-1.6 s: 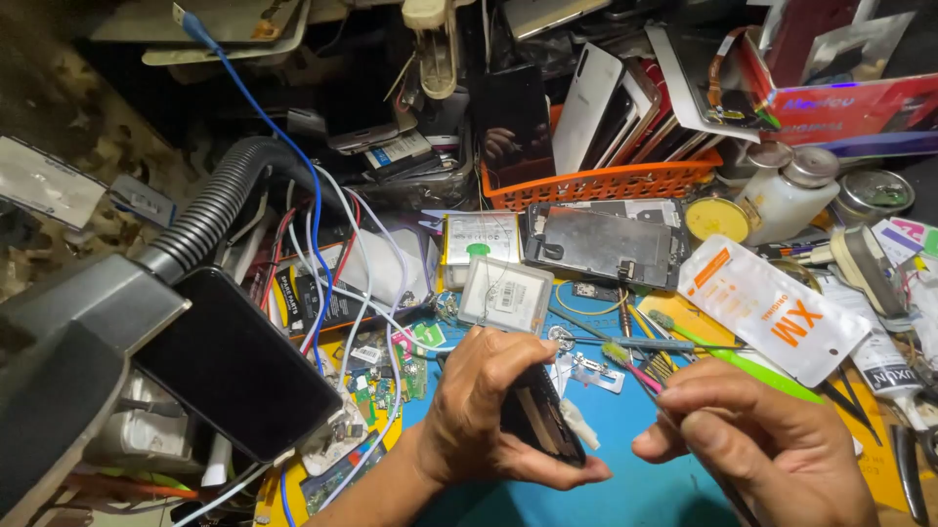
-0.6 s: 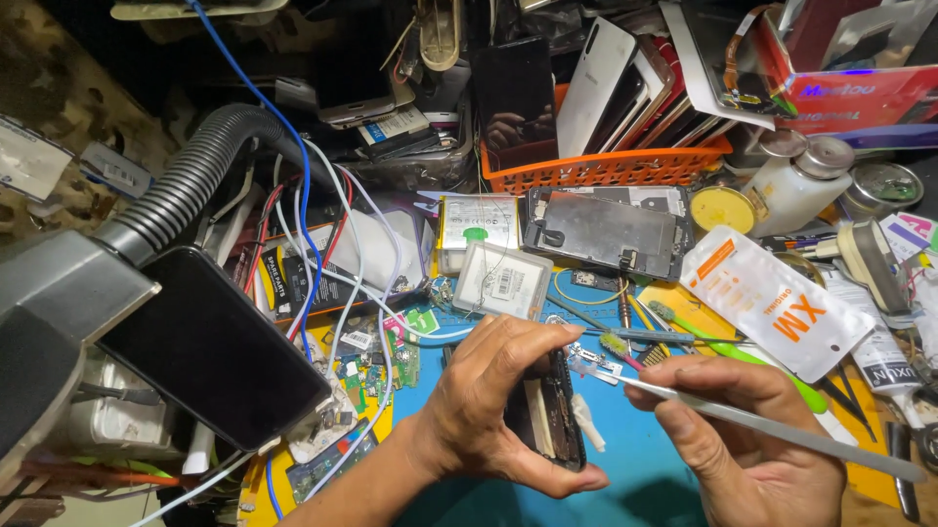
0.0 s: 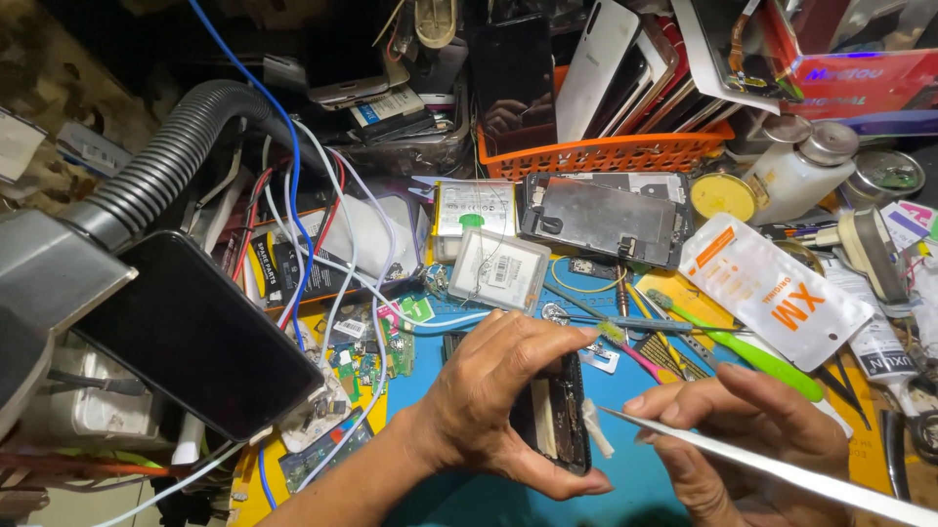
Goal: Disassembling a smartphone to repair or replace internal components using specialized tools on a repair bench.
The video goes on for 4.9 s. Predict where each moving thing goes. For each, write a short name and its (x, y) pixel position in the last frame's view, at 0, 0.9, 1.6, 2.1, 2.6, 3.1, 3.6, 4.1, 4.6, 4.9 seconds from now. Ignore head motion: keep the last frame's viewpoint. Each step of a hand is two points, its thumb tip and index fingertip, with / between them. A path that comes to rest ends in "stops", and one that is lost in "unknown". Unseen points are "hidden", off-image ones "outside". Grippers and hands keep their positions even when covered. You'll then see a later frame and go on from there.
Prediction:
metal tweezers: (762, 464) (750, 482) (767, 471) (765, 476) (758, 468) (766, 460) (767, 484) stops
small white tissue wad: (596, 427) (607, 436) (617, 440) stops
left hand: (608, 485)/(583, 340) (609, 491)/(600, 345) (613, 490)/(617, 359) (614, 498)/(617, 367) (614, 491)/(615, 369) (616, 478)/(613, 362) (617, 490)/(615, 364) stops
right hand: (668, 448)/(733, 368) (656, 452)/(669, 425) (663, 448)/(693, 450) (664, 461)/(696, 462) (656, 457)/(687, 458) (658, 443)/(695, 444) (650, 452)/(697, 454) (648, 452)/(696, 457) (724, 474)/(674, 462) (647, 452)/(684, 459)

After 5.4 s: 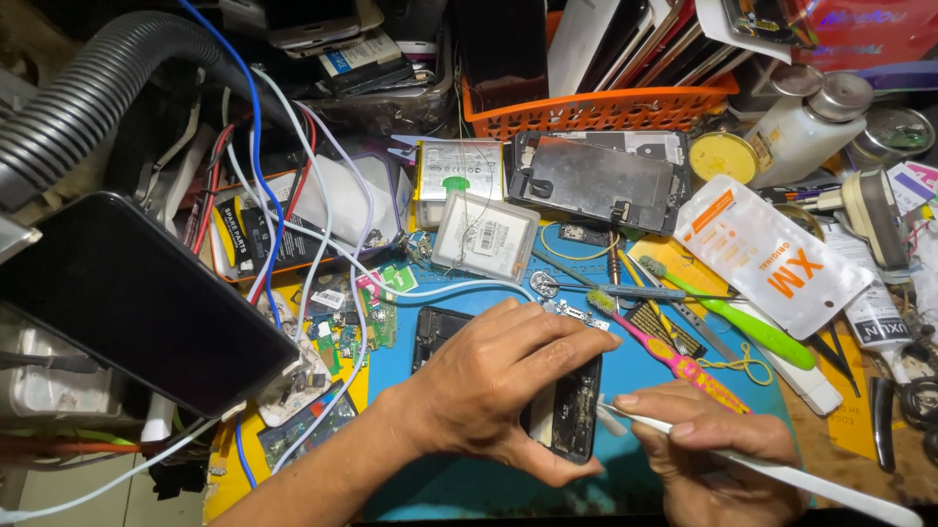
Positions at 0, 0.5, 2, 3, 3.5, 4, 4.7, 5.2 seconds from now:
black smartphone: (528, 386) (531, 390) (506, 368) (504, 387) (514, 384) stops
metal tweezers: (755, 464) (749, 472) (775, 432) (731, 398) (741, 413) (752, 426) (745, 449) (743, 442)
small white tissue wad: (610, 420) (613, 424) (613, 388) (586, 361) (598, 366) (602, 366) (600, 385) (599, 390)
left hand: (602, 470)/(612, 343) (602, 477)/(614, 348) (622, 435)/(586, 347) (589, 455)/(583, 330) (593, 458)/(599, 330) (593, 459)/(601, 330) (584, 452)/(606, 344) (577, 445)/(601, 349)
right hand: (643, 431)/(682, 435) (649, 438)/(677, 449) (653, 401)/(687, 412) (622, 401)/(657, 393) (629, 408)/(672, 405) (628, 401)/(669, 405) (621, 432)/(661, 435) (624, 432)/(664, 435)

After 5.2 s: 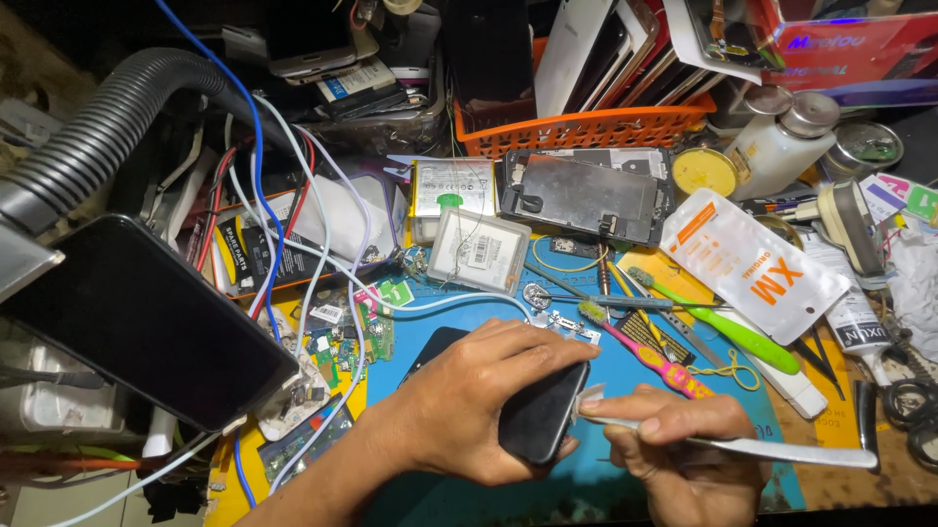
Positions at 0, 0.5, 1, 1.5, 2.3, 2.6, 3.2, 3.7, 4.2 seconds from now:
black smartphone: (507, 398) (504, 389) (504, 390) (510, 398) (505, 399) (506, 404) (507, 391) (470, 317) (483, 354)
metal tweezers: (730, 445) (734, 453) (727, 442) (734, 455) (727, 459) (712, 434) (718, 418) (799, 471) (797, 470)
small white tissue wad: (591, 397) (584, 376) (585, 381) (589, 389) (584, 401) (581, 408) (559, 414) (643, 368) (683, 363)
left hand: (570, 450)/(592, 356) (553, 436)/(586, 346) (541, 445)/(585, 346) (539, 461)/(591, 359) (545, 464)/(591, 365) (540, 466)/(591, 375) (537, 443)/(576, 349) (493, 332)/(509, 288) (507, 349)/(493, 312)
right hand: (617, 438)/(654, 439) (608, 427)/(643, 427) (613, 421)/(647, 427) (617, 430)/(653, 433) (628, 458)/(633, 447) (607, 446)/(637, 439) (605, 419)/(640, 417) (678, 411)/(724, 423) (722, 401)/(760, 427)

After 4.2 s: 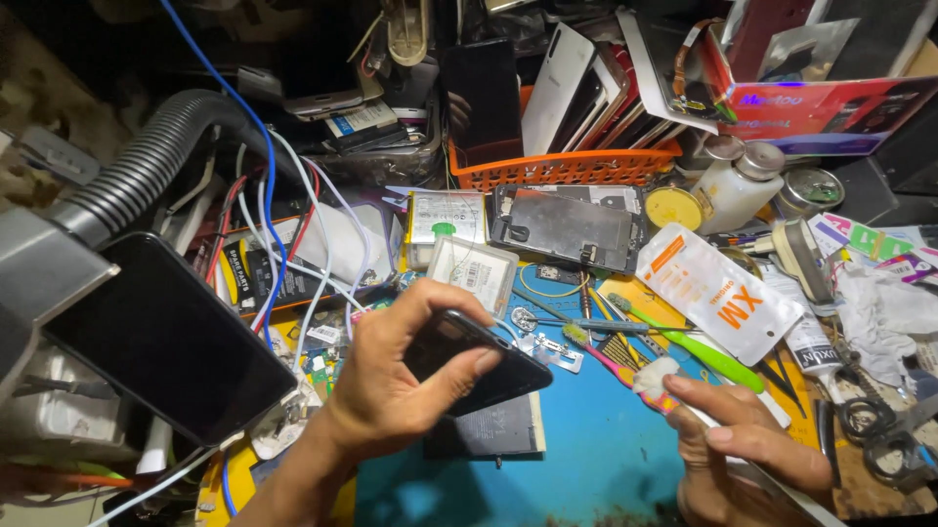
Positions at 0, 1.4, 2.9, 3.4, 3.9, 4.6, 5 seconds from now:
black smartphone: (472, 363) (491, 354) (509, 357) (517, 367) (520, 370) (521, 394) (512, 403)
metal tweezers: (755, 471) (735, 379) (745, 385) (729, 374) (741, 382) (745, 401) (741, 443)
small white tissue wad: (654, 376) (567, 365) (556, 355) (569, 366) (573, 370) (584, 392) (585, 410)
left hand: (494, 359)/(482, 324) (511, 360)/(508, 318) (510, 358)/(546, 357) (518, 369)/(563, 375) (536, 372)/(568, 378) (551, 491)/(596, 349) (564, 502)/(587, 352)
right hand: (689, 411)/(721, 432) (623, 375)/(661, 369) (626, 370)/(663, 364) (613, 366)/(649, 361) (618, 371)/(657, 366) (620, 394)/(656, 390) (609, 417)/(640, 418)

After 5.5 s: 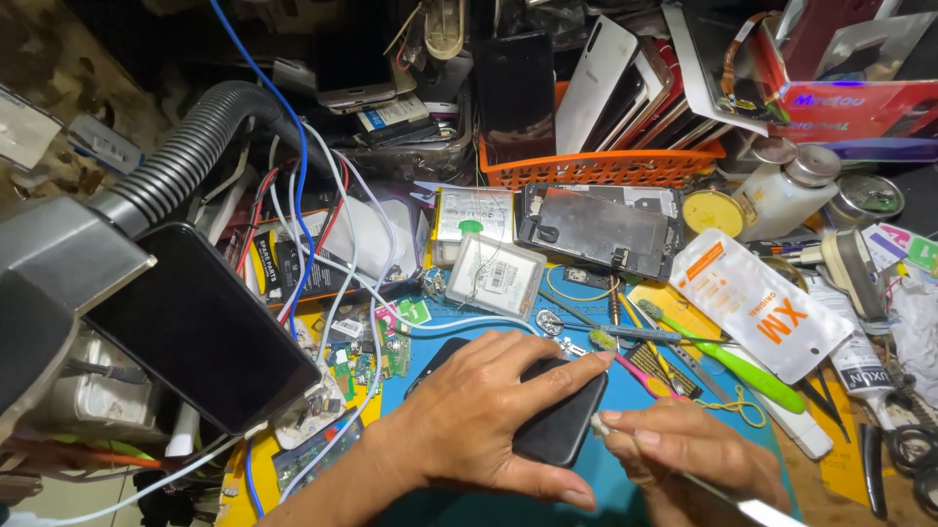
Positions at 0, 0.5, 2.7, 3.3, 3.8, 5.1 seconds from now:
black smartphone: (528, 405) (523, 398) (568, 390) (528, 391) stops
metal tweezers: (715, 492) (716, 487) hidden (749, 477) (745, 493) (749, 472)
left hand: (583, 503)/(604, 362) (580, 494)/(601, 357) (583, 436)/(619, 352) (584, 478)/(611, 360) stops

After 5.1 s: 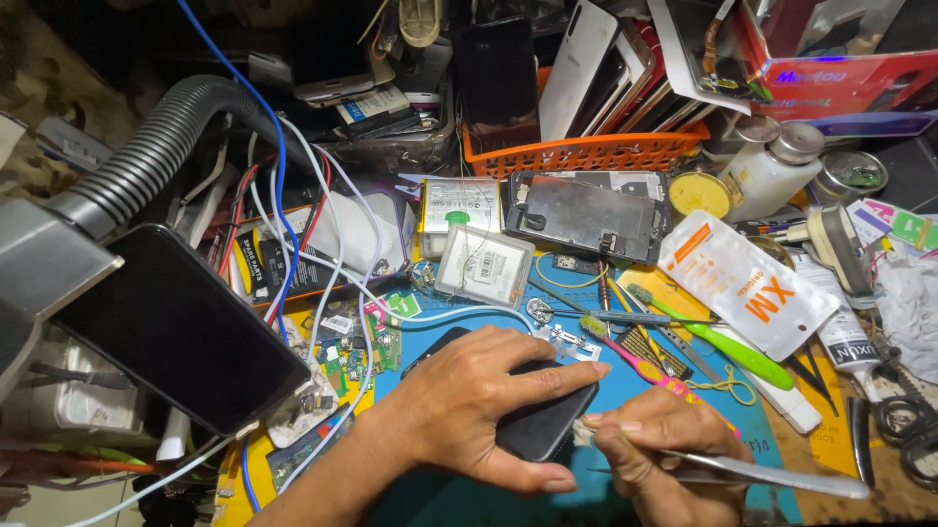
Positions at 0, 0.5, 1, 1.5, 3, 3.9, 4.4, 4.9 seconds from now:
black smartphone: (519, 398) (525, 393) (513, 385) (543, 348) (565, 301) (574, 321) (580, 314) (585, 311)
metal tweezers: (736, 470) (791, 499) (744, 394) (736, 395) (760, 340) (681, 335) (869, 392) (839, 383)
pink toothbrush: (649, 372) (649, 372) (649, 372) hidden (713, 327) (667, 332) (684, 402) (684, 402)
left hand: (565, 483)/(597, 372) (554, 473)/(597, 350) (526, 451)/(565, 344) (563, 441)/(548, 267) (593, 365)/(583, 222) (601, 375)/(588, 245) (612, 361)/(581, 242) (604, 357)/(581, 236)
right hand: (605, 440)/(631, 442) (659, 431)/(689, 381) (667, 374)/(657, 363) (607, 365)/(615, 373) (733, 340)/(719, 320) (684, 337)/(673, 322) outside/(894, 368) (739, 351)/(825, 327)

